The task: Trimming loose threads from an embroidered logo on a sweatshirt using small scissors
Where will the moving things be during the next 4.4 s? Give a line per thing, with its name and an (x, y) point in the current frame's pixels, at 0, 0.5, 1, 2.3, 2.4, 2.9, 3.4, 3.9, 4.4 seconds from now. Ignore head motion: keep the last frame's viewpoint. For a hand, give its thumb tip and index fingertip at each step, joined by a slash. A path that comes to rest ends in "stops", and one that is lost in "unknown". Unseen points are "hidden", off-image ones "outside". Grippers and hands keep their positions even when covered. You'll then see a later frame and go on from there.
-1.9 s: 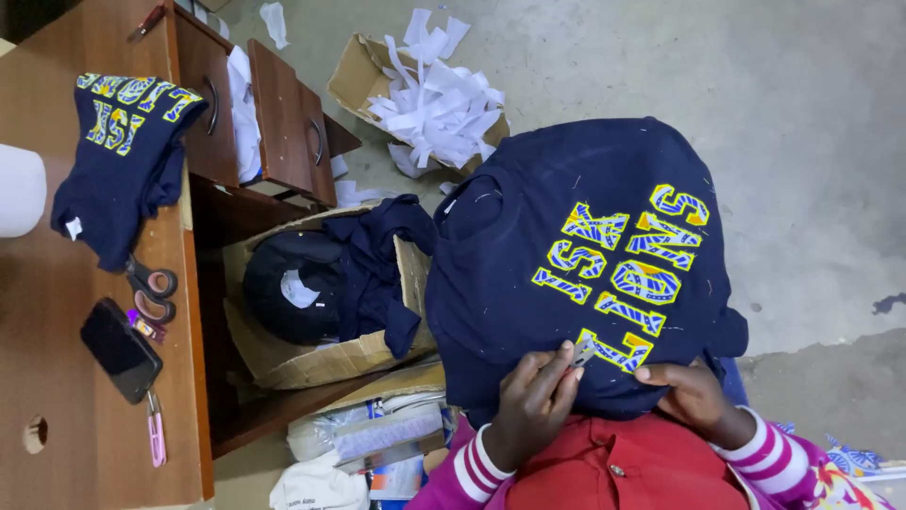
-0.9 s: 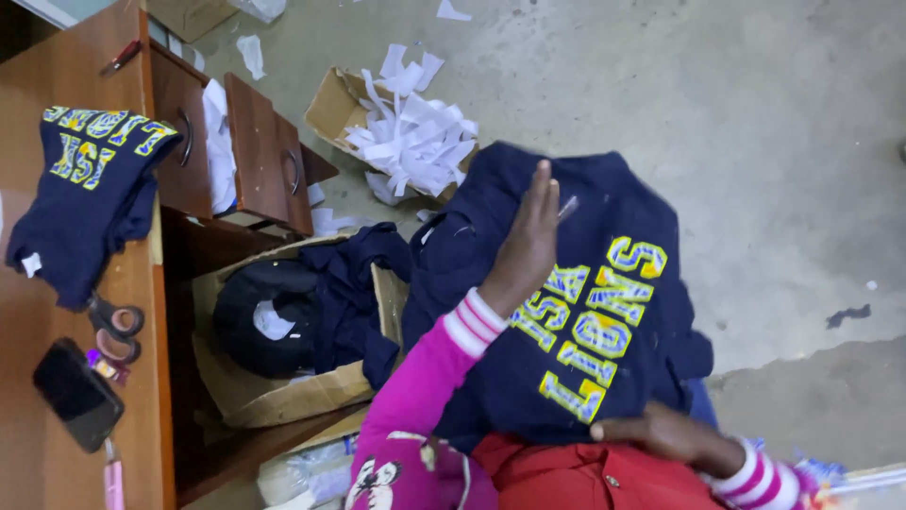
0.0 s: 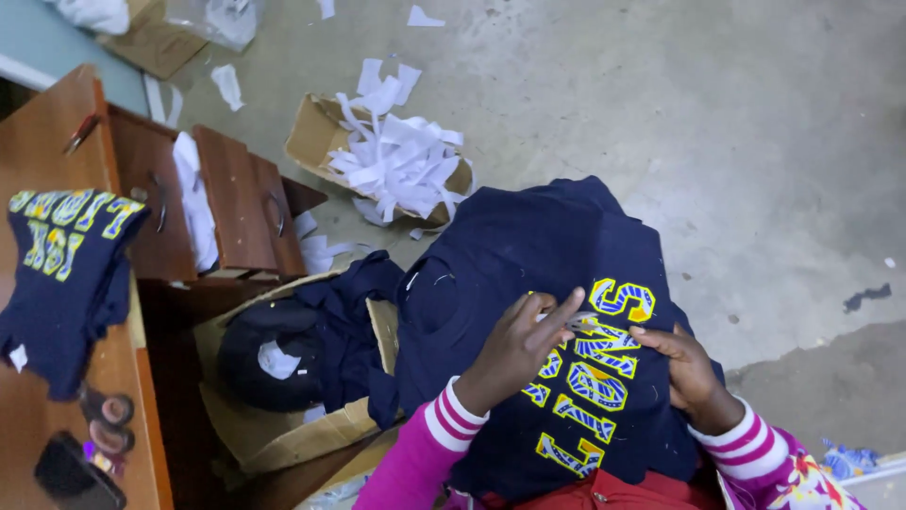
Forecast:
small red-handled thread snips: (578, 323) (574, 319) (568, 331) (560, 341) (560, 348) (563, 340) (563, 341) (572, 342) (593, 311)
navy ISK LIONS sweatshirt: (552, 340) (549, 338) (551, 340) (545, 338) (547, 338) (550, 341) (553, 341) (557, 346) (575, 360)
left hand: (574, 335)/(582, 294) (564, 327)/(581, 306) (557, 339)/(571, 311) (550, 349)/(563, 326) (550, 354)/(563, 331) (555, 350)/(568, 325) (552, 347)/(565, 325) (558, 352)/(574, 332) (580, 325)/(587, 294)
right hand: (624, 331)/(619, 313) (627, 333)/(621, 309) (634, 332)/(615, 322) (637, 326)/(609, 325) (637, 324)/(610, 324) (635, 325)/(611, 324) (635, 325)/(609, 324) (642, 331)/(624, 312) (634, 352)/(627, 316)

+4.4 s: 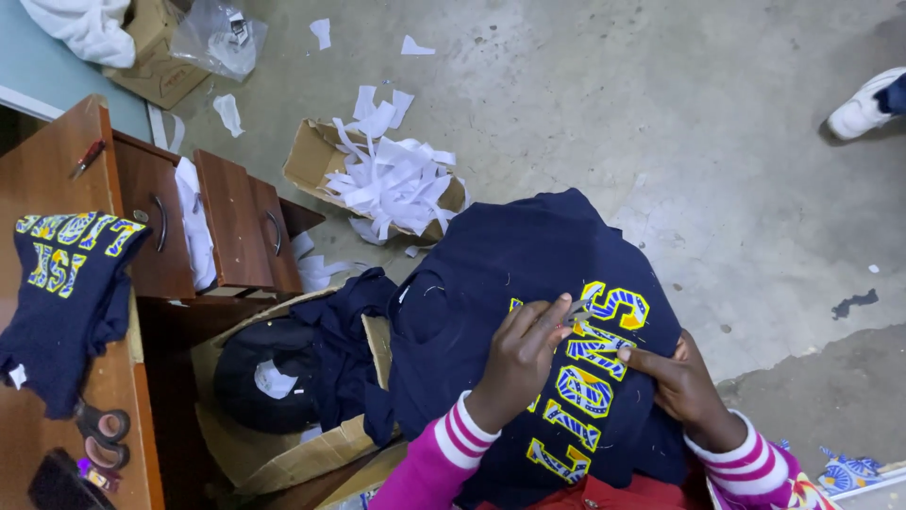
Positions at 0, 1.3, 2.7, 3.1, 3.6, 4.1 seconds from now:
small red-handled thread snips: (573, 313) (601, 348) hidden (256, 358) outside hidden
navy ISK LIONS sweatshirt: (542, 347) (531, 355) (447, 463) stops
navy ISK LIONS sweatshirt: (344, 361) (344, 361) (347, 319) (281, 368) (257, 382) (282, 449)
left hand: (562, 328)/(567, 297) (590, 358)/(587, 330) (415, 332)/(404, 312) (260, 355)/(272, 340) (78, 473)/(81, 454) outside
right hand: (615, 353)/(608, 319) (620, 349)/(625, 367) unknown

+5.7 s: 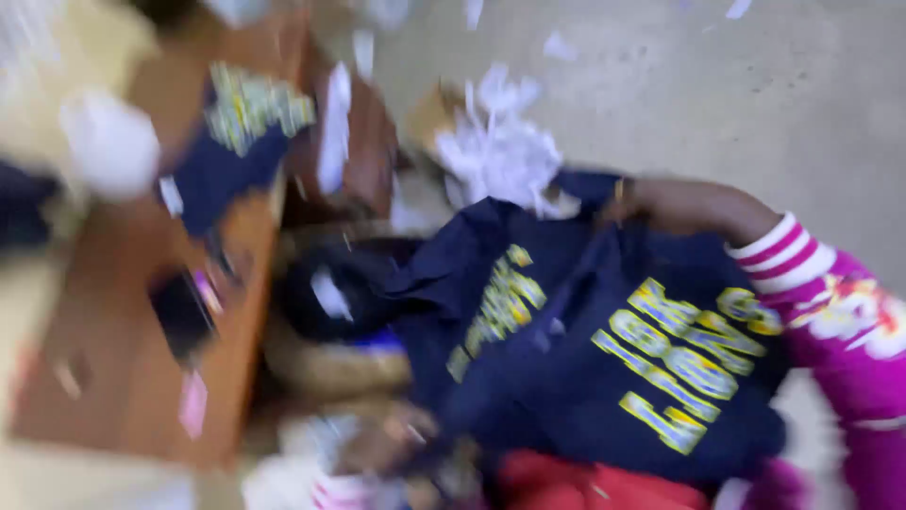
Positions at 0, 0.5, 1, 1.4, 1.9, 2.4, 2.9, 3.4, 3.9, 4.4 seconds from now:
small red-handled thread snips: (412, 433) (679, 420) (584, 351) (523, 307) (578, 309) (612, 317) (614, 310) (618, 307) (622, 299) (617, 297)
navy ISK LIONS sweatshirt: (503, 305) (617, 314) (623, 325) (622, 325) (628, 316) (618, 319) (616, 322) (611, 323) (606, 331) (606, 331)
left hand: (506, 433)/(486, 441) (698, 461)/(735, 440) outside (536, 302)/(529, 276) (583, 310)/(575, 276) (614, 331)/(608, 310) (613, 323)/(607, 304) (611, 324)/(609, 302) (619, 314)/(616, 288) (613, 308)/(614, 290)
right hand: (625, 222)/(612, 218) (740, 220)/(741, 195) (642, 327)/(626, 323) (648, 333)/(638, 320) (651, 328)/(633, 311) (652, 328)/(626, 330) (652, 332)/(616, 334) (648, 336)/(616, 335) (640, 367)/(632, 352) (638, 373)/(637, 352)

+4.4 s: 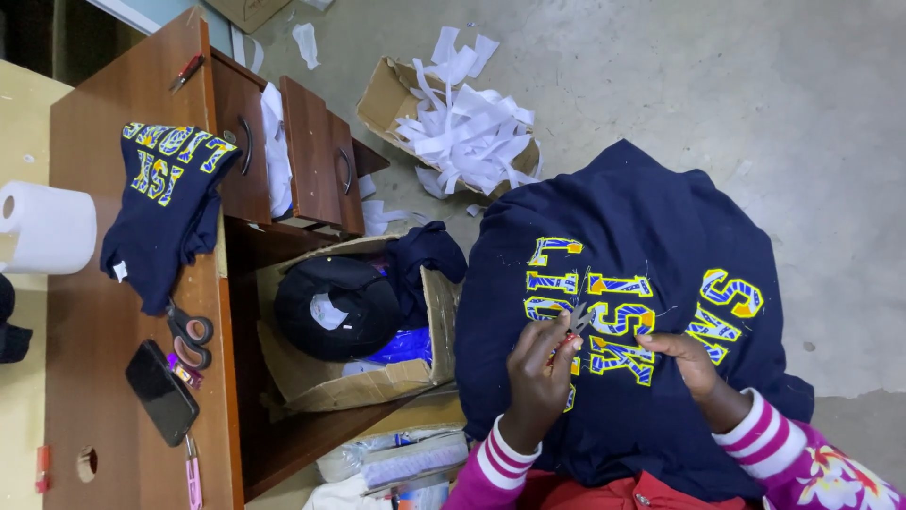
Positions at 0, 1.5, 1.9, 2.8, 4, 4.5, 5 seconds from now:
small red-handled thread snips: (576, 324) (612, 345) (640, 347) (653, 358) (633, 374) (628, 366) (633, 362)
left hand: (574, 338)/(571, 318) (606, 356)/(608, 334) (628, 358)/(637, 333) (656, 377)/(644, 349) (626, 382)/(627, 356) (612, 371)/(624, 355) (621, 362)/(635, 351)
right hand: (643, 360)/(637, 339) (659, 311)/(648, 286) (677, 309)/(657, 285) (663, 328)/(667, 289) (665, 322)/(654, 297) (666, 337)/(655, 312) (669, 317)/(662, 298)

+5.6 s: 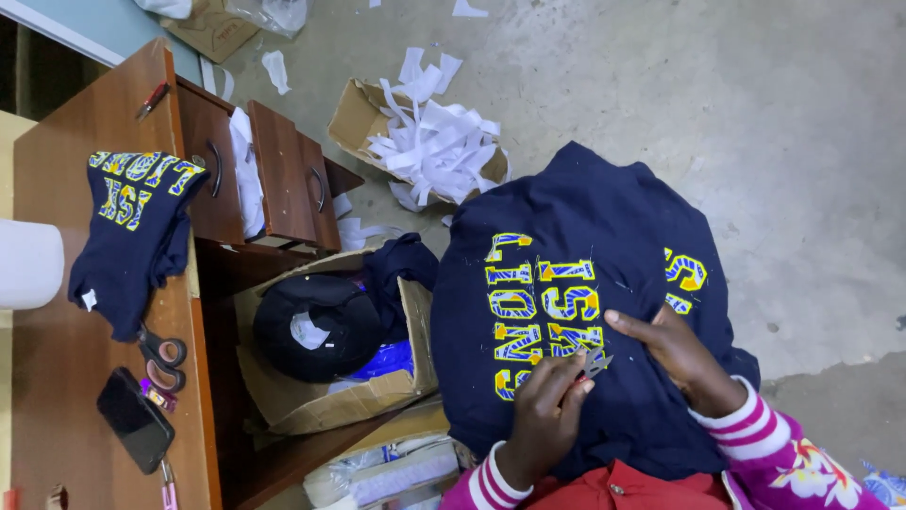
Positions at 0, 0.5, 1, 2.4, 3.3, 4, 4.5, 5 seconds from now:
small red-handled thread snips: (592, 367) (585, 361) (586, 356) (579, 383) (503, 372) (512, 344) (521, 340) (518, 339)
navy ISK LIONS sweatshirt: (558, 315) (557, 315) (557, 317) (554, 313) (544, 313) (579, 312) stops
left hand: (583, 379)/(584, 353) (585, 378)/(580, 353) (581, 373)/(577, 347) (569, 393)/(578, 372) (508, 379)/(511, 353) (509, 353)/(507, 330) (512, 342)/(519, 327) (511, 350)/(514, 329)
right hand: (600, 316)/(587, 286) (600, 318)/(599, 301) (610, 322)/(599, 292) (613, 327)/(609, 327) (556, 346)/(547, 323) (604, 352)/(579, 333) (610, 351)/(590, 318) (607, 350)/(590, 324)

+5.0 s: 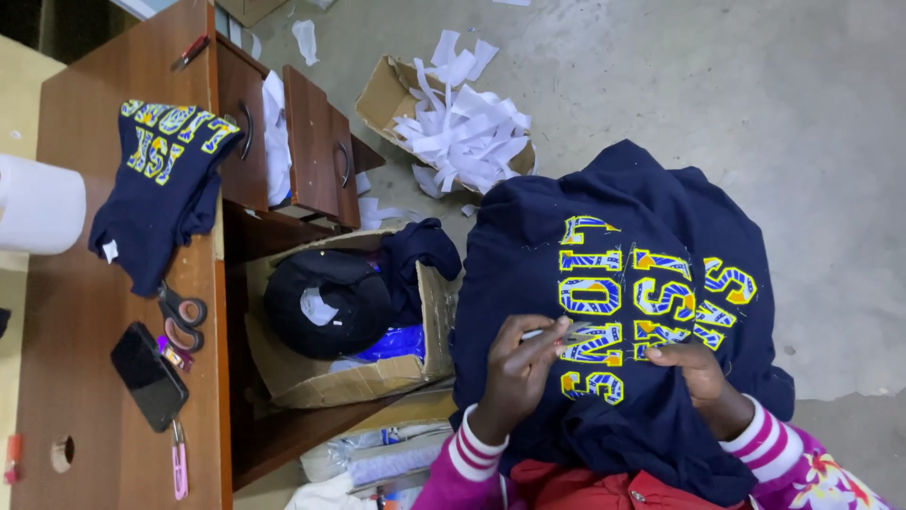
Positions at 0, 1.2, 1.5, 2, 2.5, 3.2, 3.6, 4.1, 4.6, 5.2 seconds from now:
small red-handled thread snips: (569, 331) (602, 337) (585, 331) (590, 326) (588, 323) (590, 326) (593, 324) (599, 333) (620, 366) (607, 365)
left hand: (559, 342)/(566, 320) (592, 349)/(599, 327) (578, 344)/(576, 317) (578, 330)/(591, 311) (577, 326)/(595, 309) (574, 326)/(596, 314) (579, 329)/(597, 314) (585, 334)/(603, 320) (616, 381)/(610, 355) (610, 383)/(598, 356)

